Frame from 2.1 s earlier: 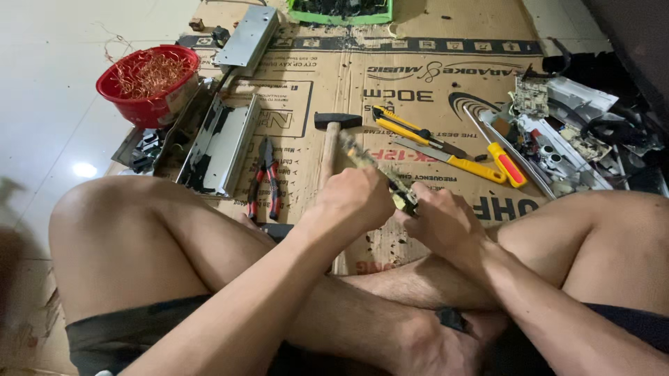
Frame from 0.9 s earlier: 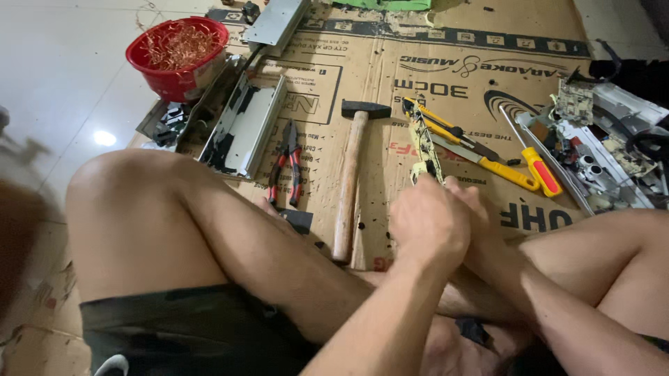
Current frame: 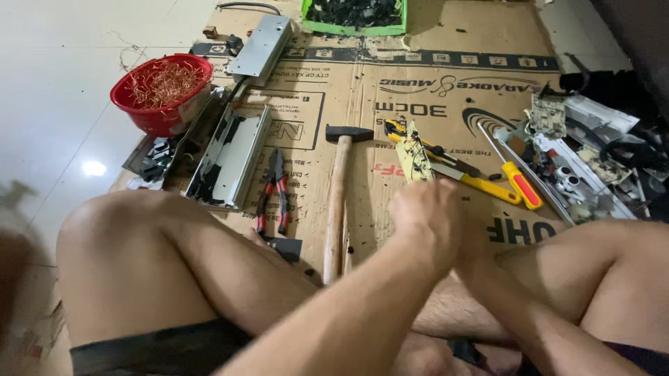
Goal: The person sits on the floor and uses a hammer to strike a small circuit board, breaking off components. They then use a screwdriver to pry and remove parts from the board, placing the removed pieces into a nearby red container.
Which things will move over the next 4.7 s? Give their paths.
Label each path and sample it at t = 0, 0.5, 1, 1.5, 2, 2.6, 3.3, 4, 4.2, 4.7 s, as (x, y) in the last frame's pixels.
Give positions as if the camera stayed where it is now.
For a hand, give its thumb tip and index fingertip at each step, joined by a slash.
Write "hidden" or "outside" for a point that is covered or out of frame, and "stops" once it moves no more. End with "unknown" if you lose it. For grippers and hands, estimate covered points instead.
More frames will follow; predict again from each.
small circuit board: (416, 162) (396, 162) (404, 189) (376, 172) (392, 186) (406, 183) (428, 195) (419, 201) (391, 151) (398, 155)
left hand: (434, 220)/(428, 219) (412, 212)/(410, 220) (395, 203)/(396, 208) (391, 210)/(393, 223) (390, 225)/(397, 223) (392, 192)/(389, 206) (413, 190)/(408, 198) (404, 203)/(404, 207) (405, 199)/(410, 206) (406, 205)/(406, 214)
right hand: (413, 221)/(419, 223) (426, 241)/(427, 234) (401, 234)/(431, 228) (416, 238)/(416, 240) (438, 214)/(422, 207) (401, 227)/(426, 220) (422, 219)/(442, 207) (419, 221)/(436, 209) (426, 228)/(434, 222) (434, 230)/(432, 227)

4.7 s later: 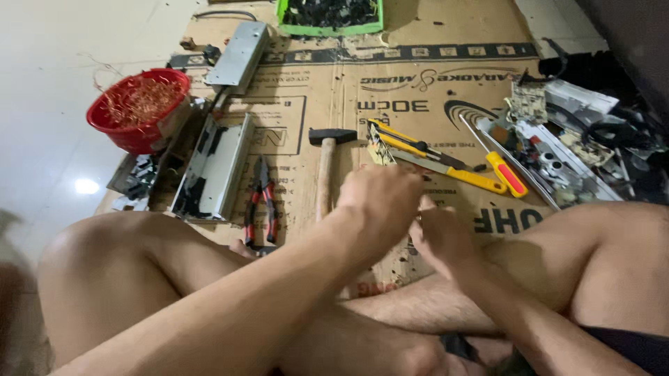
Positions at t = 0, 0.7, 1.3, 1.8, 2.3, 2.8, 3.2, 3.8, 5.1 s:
small circuit board: (383, 154) (401, 209) (402, 210) (352, 175) (381, 187) (365, 176) (389, 196) (407, 213) (415, 211)
left hand: (390, 204)/(391, 213) (386, 219)/(389, 229) (390, 217)/(374, 210) (420, 202)/(410, 199) (459, 224)/(454, 232) (432, 215)/(425, 218) (392, 218)/(385, 219) (385, 199)/(385, 204) (384, 207)/(387, 213)
right hand: (422, 226)/(421, 223) (418, 213)/(421, 209) (419, 228)/(428, 230) (429, 227)/(436, 236) (432, 213)/(426, 226) (426, 225)/(430, 232) (430, 226)/(433, 219) (422, 224)/(423, 216) (420, 218)/(420, 202)

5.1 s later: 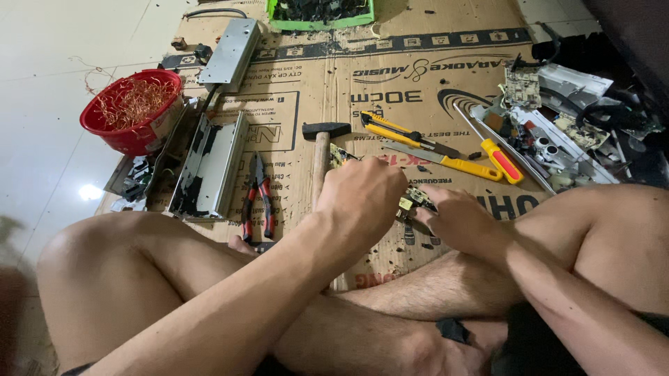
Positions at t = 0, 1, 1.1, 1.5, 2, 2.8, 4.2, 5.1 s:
small circuit board: (410, 198) (411, 206) (412, 209) (346, 165) (383, 171) (394, 170) (392, 177) (393, 181)
left hand: (377, 196)/(380, 201) (398, 172)/(396, 184) (401, 168)/(401, 187) (411, 180)/(406, 188) (401, 207)/(393, 203) (402, 220)/(389, 231) (398, 235)/(394, 239) (393, 249)/(392, 252)
right hand: (415, 205)/(415, 189) (414, 215)/(413, 200) (416, 213)/(412, 199) (422, 219)/(422, 228) (420, 202)/(423, 197) (401, 214)/(422, 218) (416, 230)/(416, 221) (413, 220)/(426, 217)

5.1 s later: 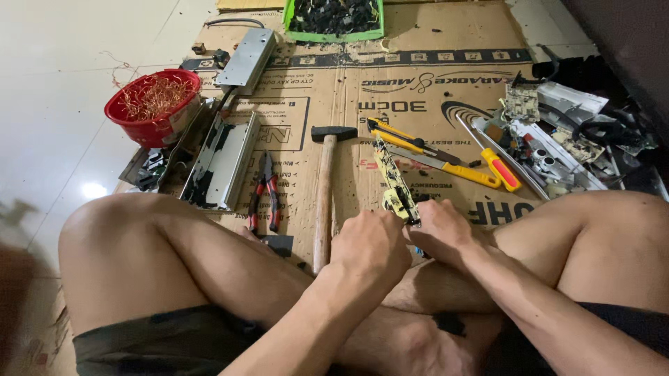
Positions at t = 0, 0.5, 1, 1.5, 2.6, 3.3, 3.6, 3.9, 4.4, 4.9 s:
small circuit board: (395, 184) (394, 181) (386, 189) (374, 200) (383, 209) (398, 207) (399, 208) (402, 210) (406, 215) (357, 179)
left hand: (393, 239)/(391, 244) (395, 220)/(392, 227) (386, 217)/(379, 228) (375, 229)/(381, 232) (378, 227)/(382, 222) (382, 208)/(391, 205) (386, 205)/(393, 203) (386, 206)/(397, 205) (393, 198)/(397, 205) (415, 210)/(417, 211)
right hand: (413, 222)/(426, 220) (408, 231)/(421, 232) (395, 226)/(404, 237) (403, 238)/(411, 241) (412, 227)/(408, 220) (423, 227)/(408, 212) (426, 227)/(410, 209) (421, 223)/(406, 208) (424, 223)/(421, 216) (427, 213)/(429, 209)

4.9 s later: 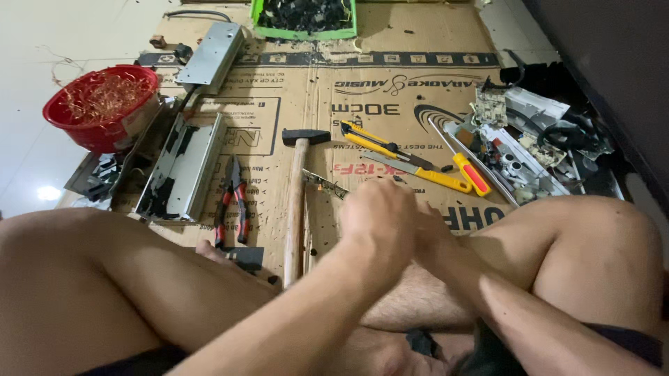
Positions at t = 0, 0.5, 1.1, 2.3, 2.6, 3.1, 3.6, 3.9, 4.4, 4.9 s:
small circuit board: (329, 186) (351, 199) (377, 210) (393, 214) (399, 219) (334, 183) (361, 195) (359, 202) (373, 208) (372, 212)
small orange-handled screwdriver: hidden hidden hidden hidden hidden hidden (346, 203) (344, 220) hidden hidden
left hand: (387, 219)/(390, 220) (440, 235)/(418, 234) (353, 202)/(353, 212) (378, 183)/(376, 192) (383, 190)/(384, 198) (411, 199)/(408, 201) (358, 222)/(359, 225) (351, 227)/(353, 229) (333, 211)/(338, 219) (332, 200)/(335, 208)
right hand: (400, 220)/(402, 215) (392, 231)/(386, 230) (398, 232)/(399, 229) (398, 223)/(397, 210) (397, 226)/(400, 219) (407, 222)/(406, 214) (401, 230)/(385, 212) (405, 237)/(388, 208) (405, 226)/(394, 221) (403, 228)/(393, 226)

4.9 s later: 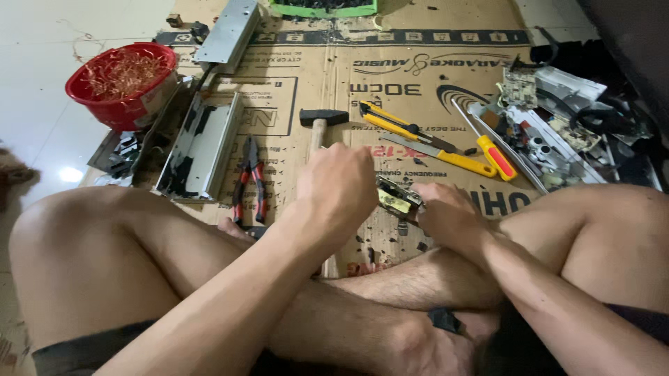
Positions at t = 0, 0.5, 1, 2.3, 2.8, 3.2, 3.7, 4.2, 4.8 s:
small circuit board: (394, 196) (397, 197) (331, 165) (406, 206) (395, 195) (387, 181) (396, 194) (396, 201) (398, 200)
left hand: (357, 180)/(359, 189) (366, 165)/(368, 174) (393, 180)/(390, 182) (386, 169)/(380, 176) (366, 188)/(367, 198) (369, 195)/(369, 204) (367, 154)/(368, 164) (385, 151)/(385, 157) (387, 152)/(386, 158)
right hand: (427, 213)/(416, 211) (425, 214)/(415, 196) (425, 211)/(418, 212) (424, 203)/(417, 208) (424, 216)/(420, 210) (427, 209)/(417, 195) (427, 207)/(425, 209) stops

